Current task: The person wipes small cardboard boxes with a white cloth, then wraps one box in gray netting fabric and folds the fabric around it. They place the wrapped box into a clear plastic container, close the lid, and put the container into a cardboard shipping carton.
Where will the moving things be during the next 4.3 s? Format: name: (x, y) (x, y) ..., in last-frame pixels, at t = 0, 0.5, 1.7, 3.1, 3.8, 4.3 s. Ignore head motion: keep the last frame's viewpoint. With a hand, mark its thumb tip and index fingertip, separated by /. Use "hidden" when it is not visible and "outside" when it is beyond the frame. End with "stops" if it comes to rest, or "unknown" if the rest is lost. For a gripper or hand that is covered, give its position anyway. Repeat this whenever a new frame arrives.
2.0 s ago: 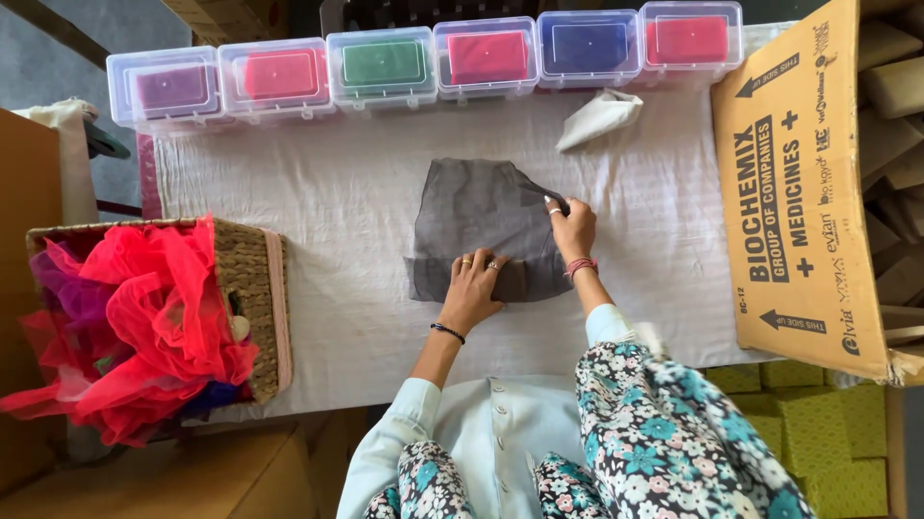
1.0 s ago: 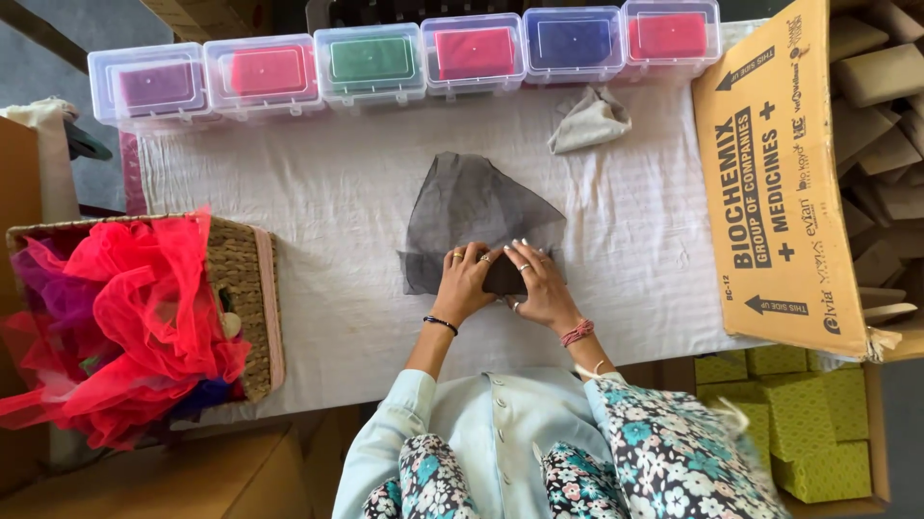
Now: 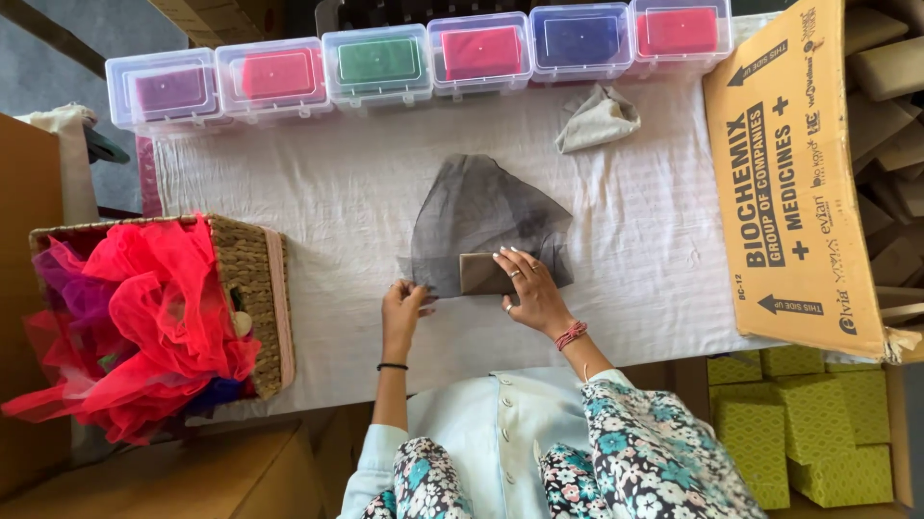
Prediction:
gray netting fabric: (485, 231) (485, 231) (481, 239) (485, 273) (486, 274) (501, 289)
left hand: (422, 285)/(416, 290) (480, 298)/(475, 262) (478, 271)/(490, 251) (482, 295)/(485, 286) (460, 297)/(473, 270) (482, 301)/(486, 279)
right hand: (506, 297)/(497, 256) (508, 298)/(498, 256) (528, 192)/(525, 186) (511, 298)/(496, 271) (517, 295)/(494, 267) (521, 298)/(505, 276)

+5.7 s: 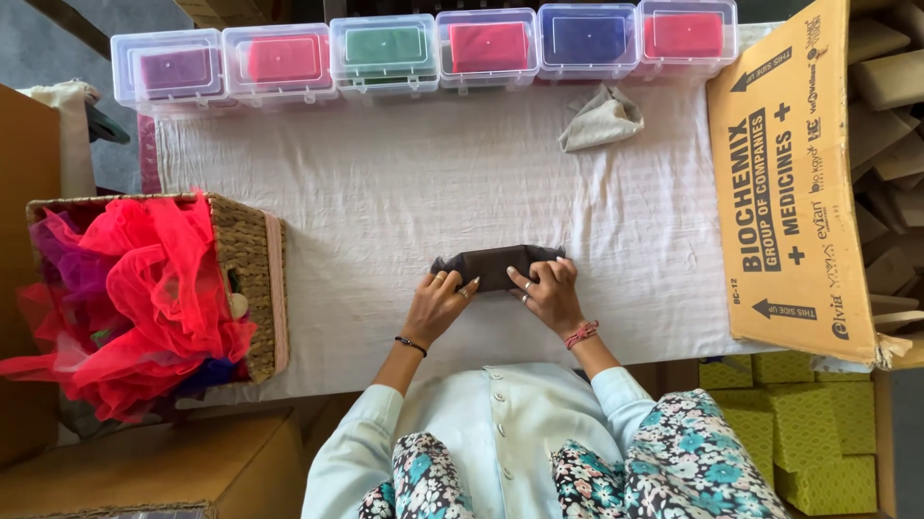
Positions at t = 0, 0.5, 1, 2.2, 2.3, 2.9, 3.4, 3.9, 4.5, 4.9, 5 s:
gray netting fabric: (497, 268) (496, 273) (496, 267) (485, 269) (485, 263) (473, 274) (467, 281) (481, 290) (492, 294) stops
small brown cardboard box: (497, 268) (496, 273) (496, 267) (495, 273) (496, 270) (481, 281) (473, 285) (481, 291) (489, 294) stops
left hand: (471, 297)/(479, 277) (469, 305)/(469, 297) (474, 285)/(481, 260) (412, 248)/(413, 240) (391, 253)/(392, 246) (362, 250)/(390, 234) (436, 249)/(445, 246) (450, 266)/(451, 259) (498, 312)/(480, 256) stops
right hand: (514, 292)/(509, 270) (520, 291)/(512, 282) (514, 284)/(512, 273) (524, 276)/(523, 263) (528, 273)/(526, 260) (516, 284)/(514, 273) (502, 284)/(499, 273) (489, 282)/(487, 271) (495, 281)/(491, 270) (493, 288)/(491, 266) (488, 300)/(488, 271)

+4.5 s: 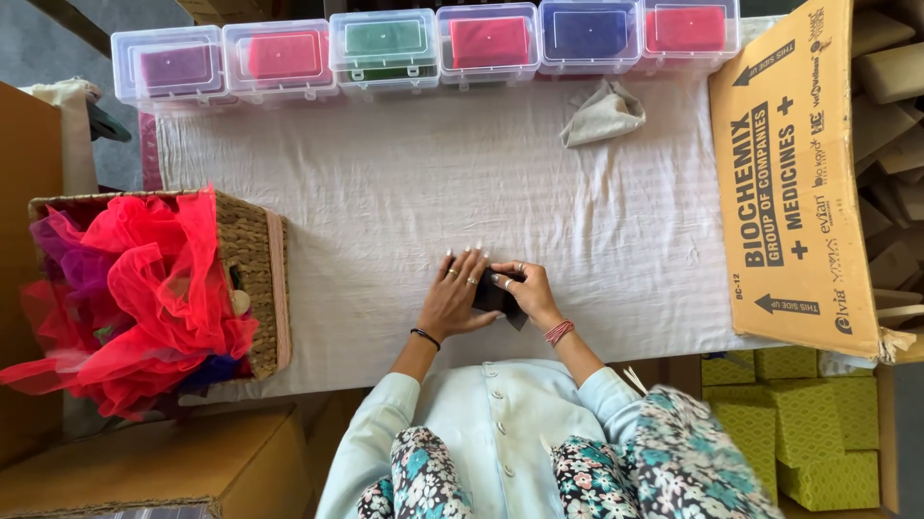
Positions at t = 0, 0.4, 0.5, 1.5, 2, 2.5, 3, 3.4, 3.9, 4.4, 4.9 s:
gray netting fabric: (492, 293) (494, 288) (493, 289) (481, 298) (500, 296) (499, 298) (489, 303) (483, 309) (487, 321) stops
small brown cardboard box: (489, 293) (491, 288) (490, 289) (478, 300) (495, 303) (493, 310) (483, 313) (479, 314) (478, 330) (471, 332) (468, 331)
left hand: (499, 310)/(480, 255) (505, 313)/(484, 253) (501, 315)/(481, 253) (478, 306)/(478, 293) (494, 301)/(489, 264) (491, 312)/(486, 269) (486, 315)/(480, 271) (481, 316)/(477, 270) (483, 336)/(487, 289) (476, 341)/(483, 295) (473, 339)/(483, 293)
right hand: (495, 279)/(491, 268) (493, 287)/(491, 264) (488, 299)/(488, 270) (503, 277)/(504, 252) (517, 255)/(499, 256) (541, 250)/(513, 251) (554, 254)/(543, 257) (512, 272)/(514, 256) (544, 261)/(535, 258) (532, 276)/(526, 270) (534, 268)/(531, 259)

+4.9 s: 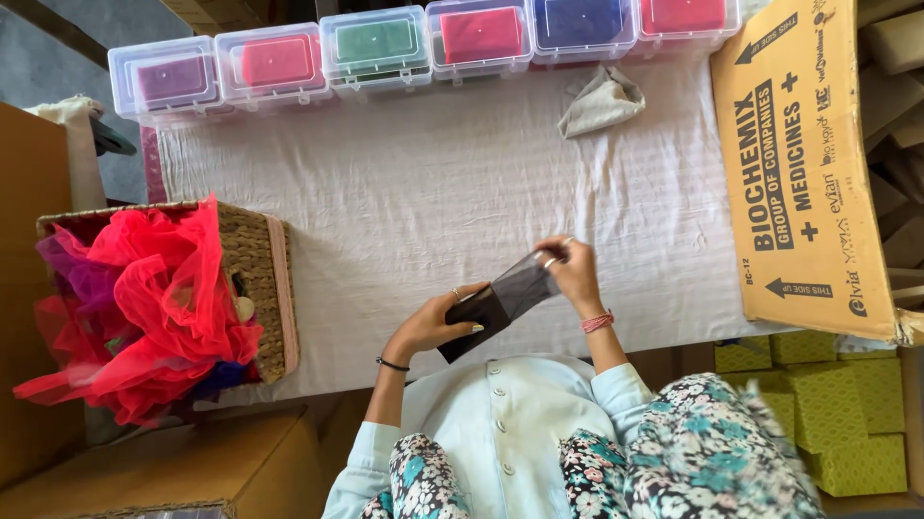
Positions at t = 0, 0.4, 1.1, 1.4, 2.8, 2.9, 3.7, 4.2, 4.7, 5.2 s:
gray netting fabric: (488, 311) (489, 287) (483, 302) (485, 301) (484, 285) (483, 285) (474, 276) stops
small brown cardboard box: (472, 324) (479, 300) (480, 306) (485, 301) (484, 286) (483, 286) (474, 276) stops
left hand: (477, 332)/(486, 285) (477, 304)/(475, 255) (483, 309)/(476, 265) (488, 304)/(478, 257) (473, 276)/(462, 255) (471, 275)/(460, 256) (462, 281)/(464, 272) (465, 264)/(463, 262) (471, 286)/(463, 270) (471, 286)/(475, 269)
right hand: (537, 260)/(533, 251) (545, 250)/(521, 251) (523, 278)/(503, 267) (517, 278)/(506, 276) (497, 299)/(478, 279) (497, 296)/(478, 277) (493, 279)/(478, 263) (488, 282)/(473, 267) (490, 275)/(483, 267) (491, 272)/(485, 261)

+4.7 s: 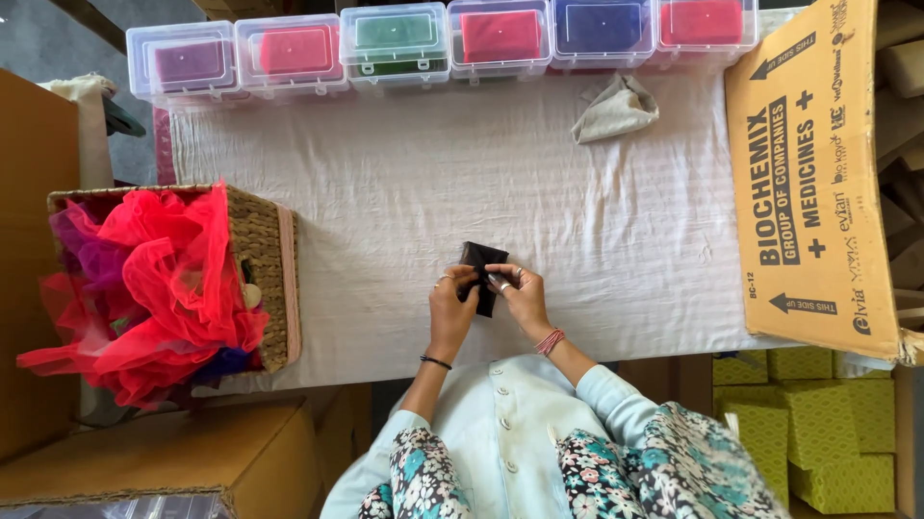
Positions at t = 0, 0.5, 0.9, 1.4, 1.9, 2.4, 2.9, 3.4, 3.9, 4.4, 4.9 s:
gray netting fabric: (482, 277) (480, 277) (482, 276) (479, 275) (483, 275) (476, 277) (492, 271) (494, 269) (513, 248) stops
small brown cardboard box: (482, 277) (480, 277) (482, 276) (479, 275) (483, 275) (476, 277) (492, 271) (494, 269) (513, 248) stops
left hand: (474, 287)/(467, 270) (474, 287)/(479, 270) (478, 281)/(479, 269) (481, 289)/(482, 272) (473, 278)/(464, 260) (435, 270)/(415, 254) (469, 272)/(464, 249) (477, 270)/(474, 252) (452, 240)/(444, 226) (420, 69)/(393, 17) (425, 81)/(419, 37)
right hand: (493, 277)/(486, 268) (495, 274)/(489, 262) (495, 275)/(488, 265) (497, 272)/(491, 261) (493, 292)/(481, 277) (476, 311)/(470, 282) (522, 271)/(516, 259) (522, 268)/(520, 257) (540, 250)/(536, 241) (543, 243)/(539, 237) (539, 239)/(538, 234)

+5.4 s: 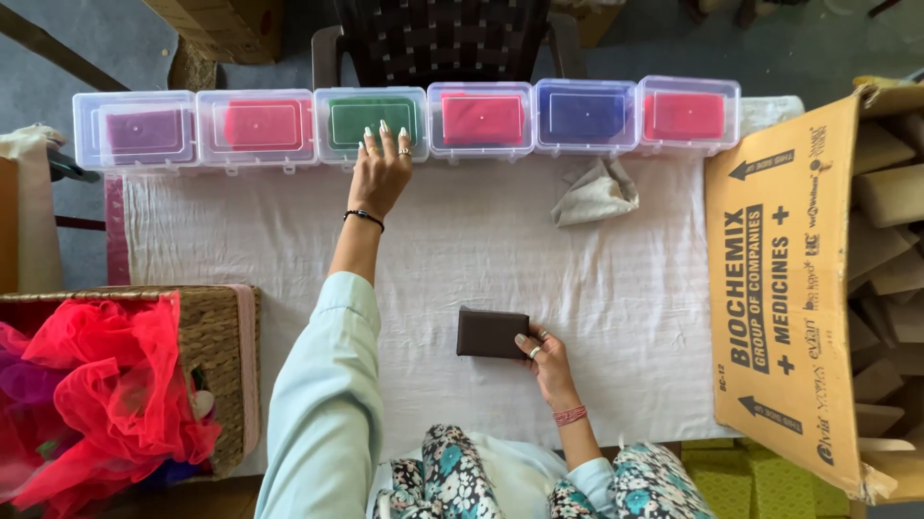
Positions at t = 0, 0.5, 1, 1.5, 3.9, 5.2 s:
gray netting fabric: (492, 334) (486, 339) (468, 324) (479, 301) (475, 312) hidden
small brown cardboard box: (492, 334) (486, 339) (468, 324) (479, 301) (475, 312) hidden
white wiping cloth: (596, 195) (596, 195) (596, 195) (596, 195) (610, 222) (477, 314)
left hand: (393, 154)/(399, 128) (395, 340)/(361, 307) outside outside unknown
right hand: (520, 338)/(518, 327) (511, 335)/(509, 323) (504, 304)/(511, 300) (512, 275)/(522, 270) (630, 264)/(626, 253) (446, 419)/(429, 375)

